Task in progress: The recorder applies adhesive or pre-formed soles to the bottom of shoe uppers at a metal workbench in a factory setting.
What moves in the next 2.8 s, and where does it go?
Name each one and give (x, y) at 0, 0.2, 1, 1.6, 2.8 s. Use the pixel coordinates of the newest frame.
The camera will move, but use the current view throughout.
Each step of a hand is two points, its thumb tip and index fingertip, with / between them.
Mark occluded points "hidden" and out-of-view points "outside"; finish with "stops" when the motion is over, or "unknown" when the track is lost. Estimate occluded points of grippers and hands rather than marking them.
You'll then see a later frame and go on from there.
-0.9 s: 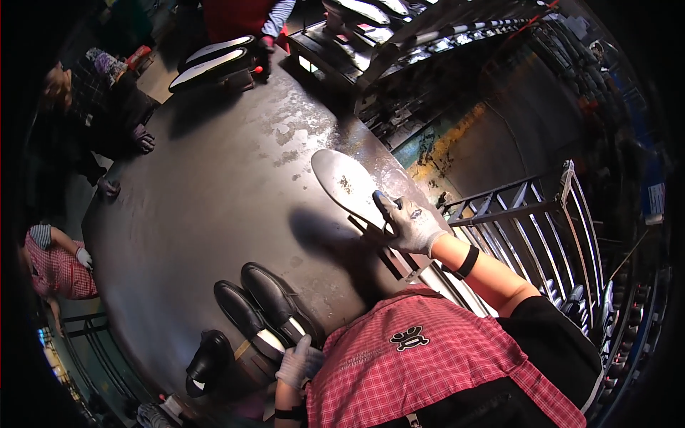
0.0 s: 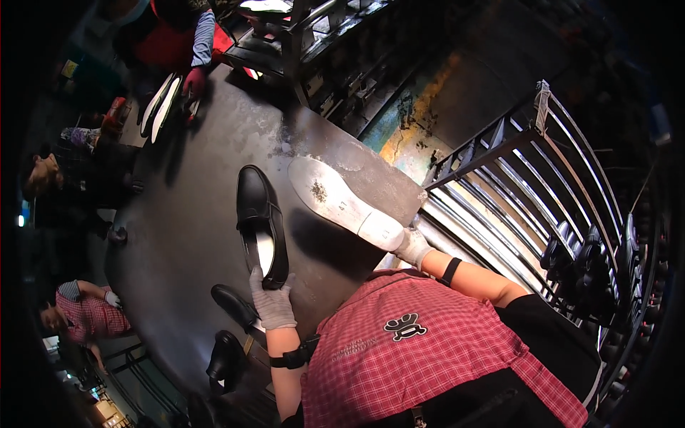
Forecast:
black loafer upper with white bottom: (261, 225) (254, 197) (330, 197) (334, 209) (177, 164)
metal shoe last on stand: (345, 203) (334, 205) hidden hidden (210, 184)
left hand: (253, 272)/(258, 262) (241, 244)/(237, 242) (367, 190)/(364, 192) (400, 213)/(387, 212) (268, 269)/(253, 261)
right hand: (383, 248)/(385, 229) (369, 246)/(375, 226) (394, 237)/(396, 210) (405, 214)/(388, 215) (218, 194)/(224, 157)

